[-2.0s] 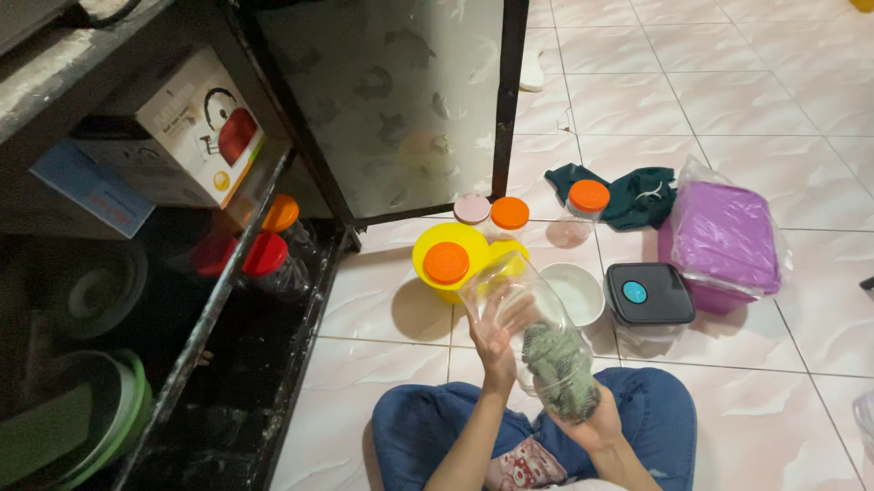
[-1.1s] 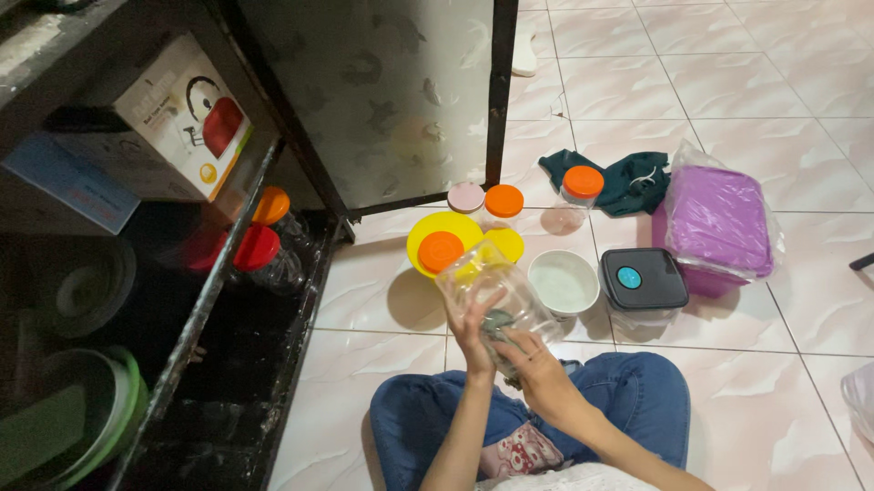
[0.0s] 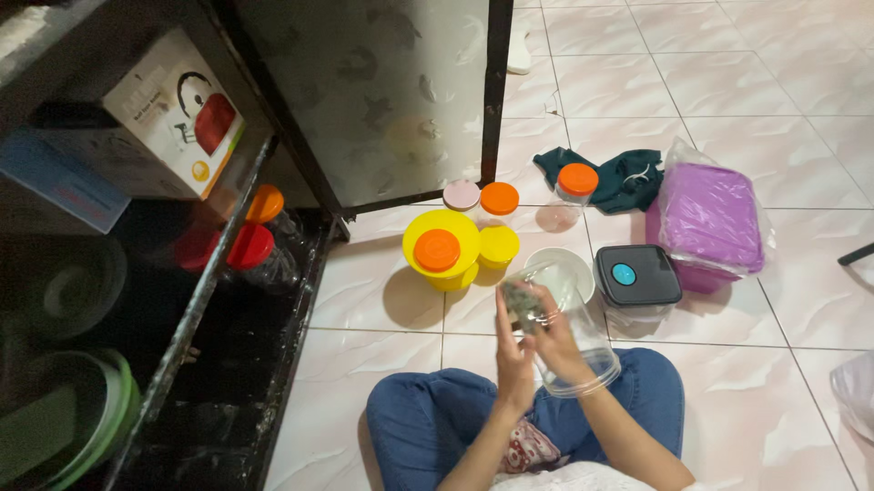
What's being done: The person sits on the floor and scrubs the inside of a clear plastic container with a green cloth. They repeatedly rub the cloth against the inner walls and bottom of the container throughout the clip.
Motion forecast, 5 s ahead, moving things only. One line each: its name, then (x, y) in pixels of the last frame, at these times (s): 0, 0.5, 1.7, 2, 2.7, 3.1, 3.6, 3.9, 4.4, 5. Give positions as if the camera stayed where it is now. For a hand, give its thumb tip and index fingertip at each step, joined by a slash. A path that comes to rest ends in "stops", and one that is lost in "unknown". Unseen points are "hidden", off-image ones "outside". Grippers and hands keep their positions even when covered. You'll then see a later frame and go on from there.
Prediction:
clear plastic jar: (557, 330) (542, 322) (504, 300) (544, 342) (536, 353) (505, 319) (515, 308) (517, 315) (531, 328) (533, 335)
grey-green cloth: (524, 304) (504, 309) (555, 308) (536, 254) (527, 281) (540, 318) (563, 313) (534, 286) (579, 294) (579, 295)
left hand: (534, 331)/(495, 293) (525, 319)/(501, 286) (478, 291)/(460, 271) (503, 310)/(501, 287) (494, 309)/(519, 294) (475, 297)/(480, 285) (475, 306)/(498, 283) (494, 309)/(486, 283) (492, 321)/(505, 280) (486, 318)/(524, 284)
right hand: (523, 322)/(517, 286) (510, 327)/(501, 303) (562, 356)/(554, 325) (536, 286)/(526, 266) (544, 314)/(541, 308) (525, 357)/(519, 328) (558, 341)/(553, 313) (537, 321)/(531, 301) (571, 324)/(565, 306) (575, 341)/(573, 308)

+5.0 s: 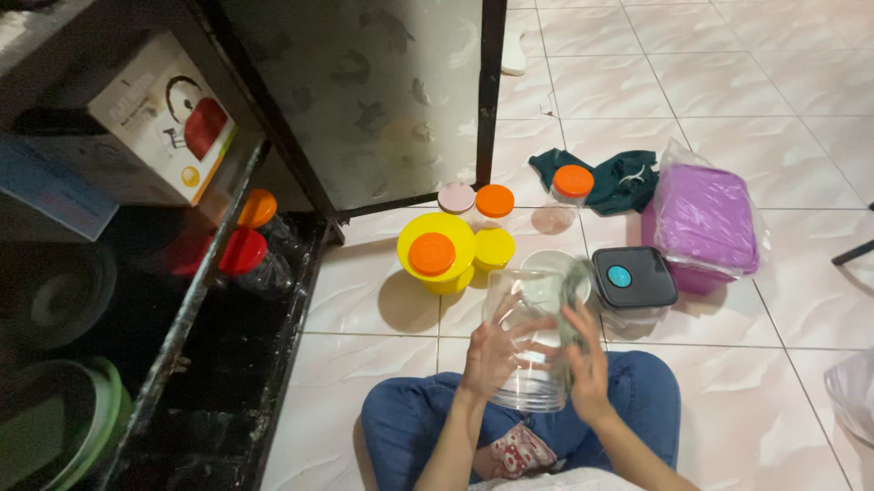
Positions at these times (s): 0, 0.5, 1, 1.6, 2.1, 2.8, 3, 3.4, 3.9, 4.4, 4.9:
clear plastic jar: (527, 340) (515, 329) (525, 328) (521, 327) (496, 315) (490, 313) (488, 313) (486, 309) (513, 329) (494, 315) (514, 324)
grey-green cloth: (574, 299) (526, 290) (519, 253) (502, 323) (526, 298) (518, 287) (511, 321) (522, 323) (514, 284) (527, 310) (528, 286)
left hand: (480, 323)/(518, 287) (511, 332)/(482, 284) (511, 319)/(486, 280) (492, 325)/(495, 286) (453, 308)/(466, 285) (462, 306)/(453, 280) (465, 306)/(445, 279) (482, 308)/(444, 284) (471, 314)/(483, 294) (467, 305)/(459, 286) (503, 318)/(468, 284)
right hand: (570, 346)/(567, 311) (517, 354)/(511, 318) (525, 291)/(516, 267) (516, 364)/(502, 350) (537, 300)/(530, 280) (521, 312)/(522, 279) (527, 311)/(522, 300) (513, 361)/(518, 325) (522, 264)/(505, 253) (530, 338)/(530, 310) (552, 282)/(535, 270)

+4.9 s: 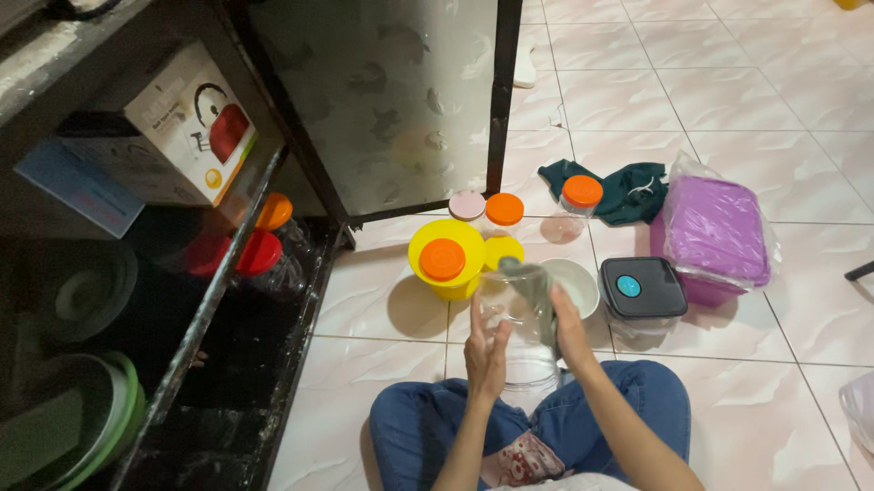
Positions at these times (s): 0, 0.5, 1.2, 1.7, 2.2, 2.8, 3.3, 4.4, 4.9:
clear plastic jar: (518, 329) (509, 312) (519, 319) (521, 322) (526, 332) (524, 332) (526, 330) (514, 325) (512, 312)
grey-green cloth: (531, 292) (541, 327) (534, 289) (551, 310) (559, 288) (556, 281) (535, 288) (530, 301) (552, 355)
left hand: (507, 322)/(473, 289) (486, 319)/(455, 288) (501, 323)/(496, 292) (528, 338)/(477, 294) (507, 348)/(498, 285) (523, 353)/(489, 286) (542, 350)/(490, 291) (511, 338)/(489, 293) (470, 314)/(513, 294)
right hand: (555, 287)/(539, 276) (538, 336)/(545, 307) (536, 322)/(530, 287) (550, 323)/(562, 297) (561, 316)/(564, 290) (566, 305)/(559, 282) (530, 316)/(531, 285) (522, 346)/(523, 305) (568, 373)/(561, 357)

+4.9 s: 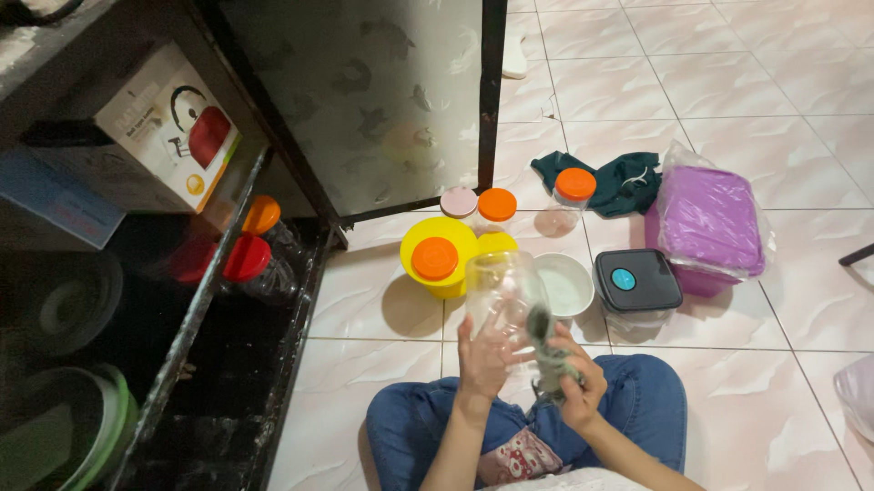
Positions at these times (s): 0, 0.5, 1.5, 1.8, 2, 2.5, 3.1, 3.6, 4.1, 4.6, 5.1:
clear plastic jar: (508, 312) (501, 312) (481, 316) (452, 309) (463, 310) (492, 318) (516, 337) (508, 337) (516, 335) (528, 343) (514, 338)
grey-green cloth: (549, 355) (520, 341) (519, 340) (493, 354) (500, 351) (523, 355) (562, 346) (545, 358) (554, 358) (568, 354) (543, 368)
left hand: (465, 316)/(508, 294) (497, 328)/(467, 289) (484, 344)/(453, 304) (442, 330)/(441, 316) (460, 328)/(430, 307) (448, 334)/(430, 313) (502, 386)/(460, 310) (493, 355)/(462, 307) (478, 347)/(457, 303) (518, 394)/(484, 314) (473, 331)/(462, 300)
right hand: (566, 373)/(558, 357) (532, 373)/(528, 364) (557, 330)/(527, 320) (514, 405)/(501, 351) (503, 376)/(503, 345) (528, 357)/(531, 348) (575, 320)/(565, 333) (556, 351)/(554, 355) (567, 348)/(570, 354) (583, 321)/(572, 333) (547, 372)/(553, 370)

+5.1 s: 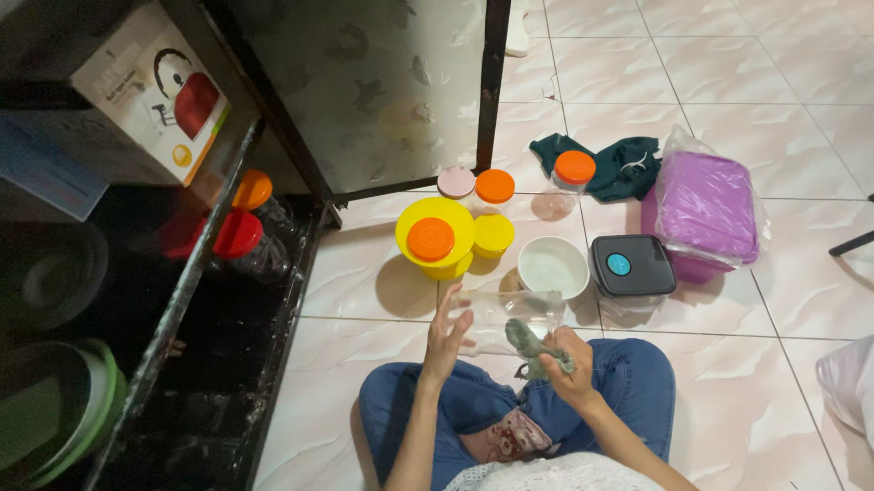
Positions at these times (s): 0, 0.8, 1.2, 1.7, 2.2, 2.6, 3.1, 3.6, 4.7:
clear plastic jar: (509, 322) (513, 322) (514, 324) (515, 321) (508, 320) (511, 331) (515, 317) (464, 316) (504, 335)
grey-green cloth: (538, 352) (539, 353) (553, 344) (541, 351) (536, 347) (552, 343) (539, 354) (568, 331) (535, 327)
left hand: (469, 314)/(458, 283) (475, 334)/(456, 287) (490, 375)/(461, 292) (503, 344)/(467, 289) (469, 329)/(448, 287) (504, 370)/(487, 300) (476, 345)/(419, 315) (489, 338)/(436, 286) (522, 360)/(495, 299)
right hand: (542, 356)/(547, 354) (556, 344)/(548, 345) (566, 312)/(552, 323) (568, 328)/(551, 332) (556, 341)/(548, 345) (573, 303)/(551, 311) (569, 341)/(550, 336) (592, 313)/(586, 310) (539, 362)/(528, 334)

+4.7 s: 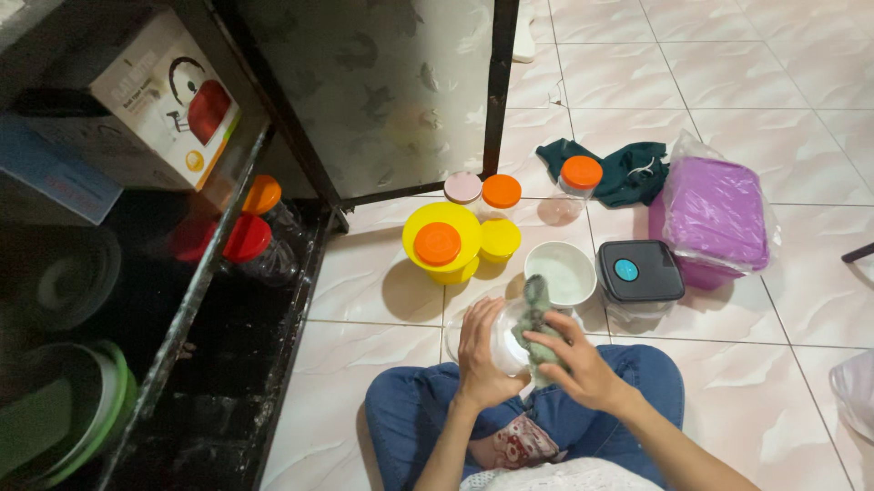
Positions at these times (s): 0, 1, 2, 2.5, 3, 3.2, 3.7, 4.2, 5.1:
clear plastic jar: (508, 340) (502, 337) (504, 325) (482, 316) (496, 329) (489, 327) (483, 306) (523, 328) (538, 336)
grey-green cloth: (539, 331) (520, 310) (539, 324) (528, 332) (513, 298) (527, 309) (525, 359) (485, 330) (507, 303)
left hand: (526, 365)/(499, 304) (534, 363)/(507, 303) (523, 351)/(487, 289) (469, 330)/(445, 273) (470, 322)/(465, 275) (449, 320)/(453, 277) (444, 308)/(442, 270) (487, 331)/(483, 290) (536, 333)/(481, 284)
right hand: (543, 367)/(532, 339) (522, 362)/(507, 328) (550, 372)/(531, 343) (529, 375)/(522, 339) (517, 324)/(506, 287) (532, 312)/(523, 288) (543, 360)/(533, 340) (492, 343)/(482, 321) (510, 319)/(508, 290)

